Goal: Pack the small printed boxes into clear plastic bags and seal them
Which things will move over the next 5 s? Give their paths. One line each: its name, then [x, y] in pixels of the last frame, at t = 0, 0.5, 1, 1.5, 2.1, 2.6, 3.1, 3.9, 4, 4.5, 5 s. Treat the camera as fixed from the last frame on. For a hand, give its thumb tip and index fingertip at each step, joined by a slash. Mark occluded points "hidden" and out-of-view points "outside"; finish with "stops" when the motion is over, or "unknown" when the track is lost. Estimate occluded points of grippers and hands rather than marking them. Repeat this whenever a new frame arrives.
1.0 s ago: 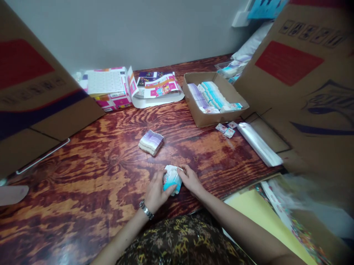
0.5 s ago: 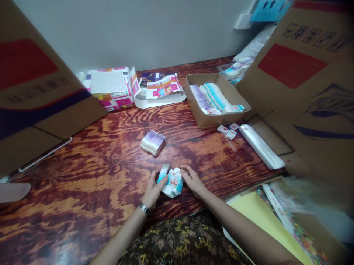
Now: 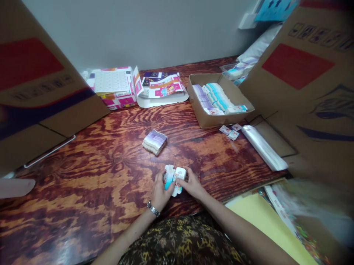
thick bundle of flat teal-and-white boxes: [174, 180] [174, 180] [175, 180] [174, 180] [171, 180] [177, 175] [180, 174] [177, 166] [175, 166] [179, 170] [177, 174]
left hand: [173, 182]/[166, 170] [164, 173]/[166, 168] [166, 174]/[169, 167] [165, 172]/[171, 167] [175, 189]/[171, 170] [174, 186]/[173, 165] [175, 185]/[176, 163] [181, 176]/[174, 159] [180, 175]/[172, 158] [182, 182]/[177, 161] [178, 187]/[176, 167]
right hand: [178, 178]/[180, 168] [184, 180]/[180, 164] [185, 179]/[180, 161] [180, 181]/[177, 162] [176, 182]/[177, 162] [185, 166]/[182, 157] [187, 168]/[183, 158] [196, 162]/[193, 151] [194, 168]/[191, 152] [182, 185]/[176, 155] [184, 190]/[178, 164]

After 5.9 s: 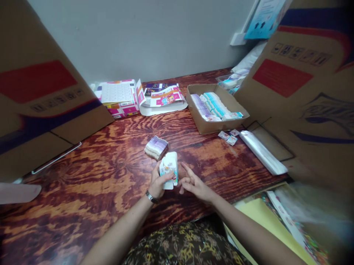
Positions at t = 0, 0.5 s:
thin rubber band: [179, 171] [173, 180]
left hand: [174, 174]/[170, 163] [165, 158]/[169, 159]
right hand: [184, 184]/[180, 165] [182, 191]/[174, 188]

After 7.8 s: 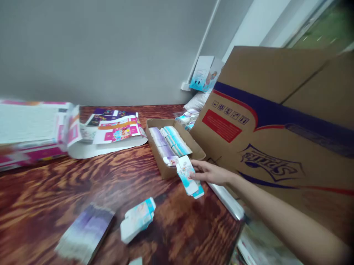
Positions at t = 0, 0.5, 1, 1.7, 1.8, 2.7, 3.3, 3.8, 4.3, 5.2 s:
small handful of flat teal-and-white boxes: [189, 177] outside hidden hidden hidden hidden hidden hidden hidden hidden
right hand: [190, 177]/[182, 169] outside unknown

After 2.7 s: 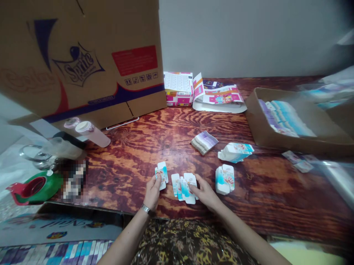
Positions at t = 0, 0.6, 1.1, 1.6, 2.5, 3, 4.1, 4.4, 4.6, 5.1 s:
small handful of flat teal-and-white boxes: [183, 187] [181, 185] [179, 183] [178, 185] [179, 184] [180, 183] [178, 186] [176, 188] [176, 189] [176, 177]
left hand: [163, 176]/[165, 175] [173, 178]/[176, 175] [166, 172]/[178, 173] [166, 171]/[178, 177] [170, 181]/[174, 180] [170, 182]/[173, 184] [172, 184]/[171, 181] [174, 182]/[174, 183] [175, 182]/[175, 182] [164, 177]/[166, 172]
right hand: [188, 184]/[187, 176] [184, 183]/[181, 173] [187, 180]/[185, 171] [187, 183]/[183, 175] [182, 182]/[179, 173] [184, 179]/[182, 171] [181, 183]/[176, 178] [179, 185]/[177, 184] [177, 187]/[175, 186] [185, 170]/[184, 165]

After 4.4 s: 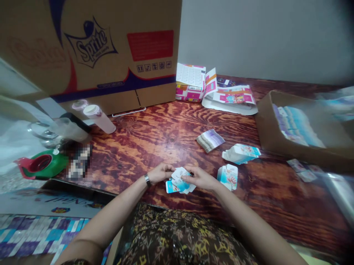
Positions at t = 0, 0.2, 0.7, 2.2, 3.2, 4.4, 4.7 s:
small handful of flat teal-and-white boxes: [180, 181] [180, 182] [181, 170] [182, 173] hidden [183, 179] [183, 175]
left hand: [178, 175]/[178, 176] [179, 175]/[179, 175] [170, 169]/[170, 164] [176, 174]/[172, 169] [175, 170]/[174, 165] [169, 175]/[171, 169] [171, 185]/[179, 172]
right hand: [183, 178]/[181, 178] [182, 180]/[179, 179] [191, 165]/[189, 159] [187, 167]/[187, 164] unknown

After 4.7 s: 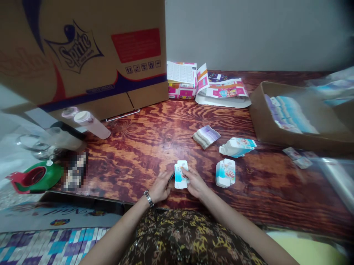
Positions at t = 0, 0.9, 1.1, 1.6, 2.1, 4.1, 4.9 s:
small handful of flat teal-and-white boxes: [181, 174] [178, 173] [179, 175] [185, 170] [221, 175] hidden [228, 171]
left hand: [171, 185]/[177, 171] [173, 172]/[173, 166] [172, 169]/[176, 170] [180, 172]/[179, 165] [220, 174]/[220, 166] unknown
right hand: [181, 168]/[180, 167] [179, 169]/[176, 167] [179, 170]/[176, 166] [186, 173]/[183, 164] [226, 175]/[224, 161] [325, 121]/[315, 124] [230, 170]/[232, 168]

